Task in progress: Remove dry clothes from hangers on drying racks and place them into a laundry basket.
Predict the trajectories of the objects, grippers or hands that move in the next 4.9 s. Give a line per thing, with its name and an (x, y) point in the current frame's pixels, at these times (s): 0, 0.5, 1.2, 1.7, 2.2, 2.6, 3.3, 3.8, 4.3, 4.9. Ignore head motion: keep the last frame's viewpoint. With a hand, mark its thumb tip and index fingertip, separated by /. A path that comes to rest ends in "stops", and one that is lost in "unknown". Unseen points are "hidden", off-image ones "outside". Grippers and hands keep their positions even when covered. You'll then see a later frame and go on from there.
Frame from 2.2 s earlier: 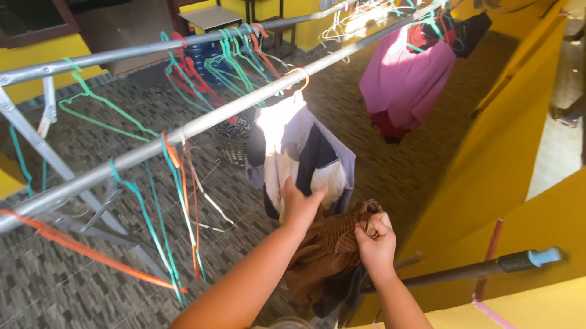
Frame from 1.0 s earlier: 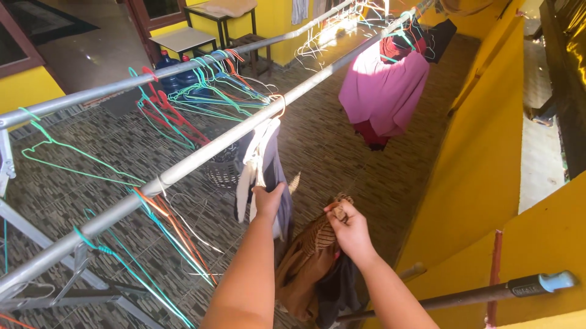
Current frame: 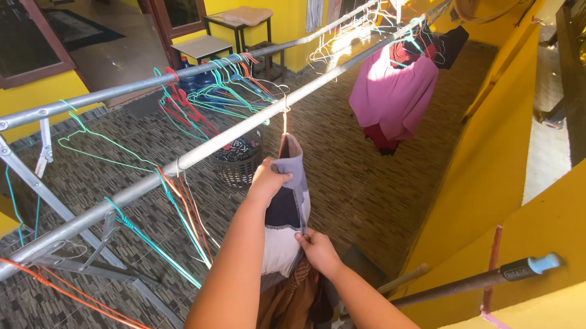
brown and black clothes bundle: (298, 297) (319, 283) (308, 254) (295, 242) outside outside outside outside (27, 117) (86, 67)
grey, white and navy garment: (286, 210) (296, 205) (302, 196) (290, 193) outside hidden outside outside outside (37, 21)
orange wire hanger: (285, 135) (276, 141) (279, 136) (259, 139) (259, 139) hidden hidden hidden hidden hidden
left hand: (291, 175)/(281, 167) (265, 168)/(271, 160) (270, 178)/(271, 175) (270, 229)/(248, 174) outside outside outside outside outside (21, 38)/(10, 5)
right hand: (297, 234)/(298, 236) (345, 220)/(340, 225) (343, 182)/(336, 192) (336, 165)/(336, 167) outside outside outside outside outside (70, 51)/(73, 36)

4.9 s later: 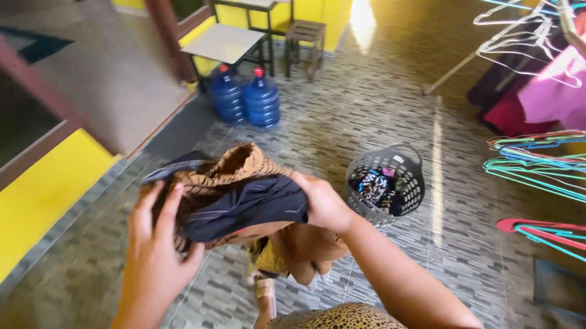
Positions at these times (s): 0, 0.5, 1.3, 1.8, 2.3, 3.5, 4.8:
brown and black clothes bundle: (252, 201) (370, 111) (392, 161) (389, 180) stops
grey, white and navy garment: (179, 169) (343, 42) (385, 123) (385, 153) stops
left hand: (203, 236)/(176, 181) (318, 88)/(326, 30) (377, 104)/(385, 95) (380, 115)/(392, 111) (375, 86)/(385, 81) (390, 40)/(387, 18) (376, 10)/outside
right hand: (288, 211)/(280, 178) (381, 109)/(411, 77) (402, 165)/(422, 150) (407, 192)/(416, 179) (392, 176)/(406, 170) (408, 75)/(411, 64) (394, 44)/(398, 37)

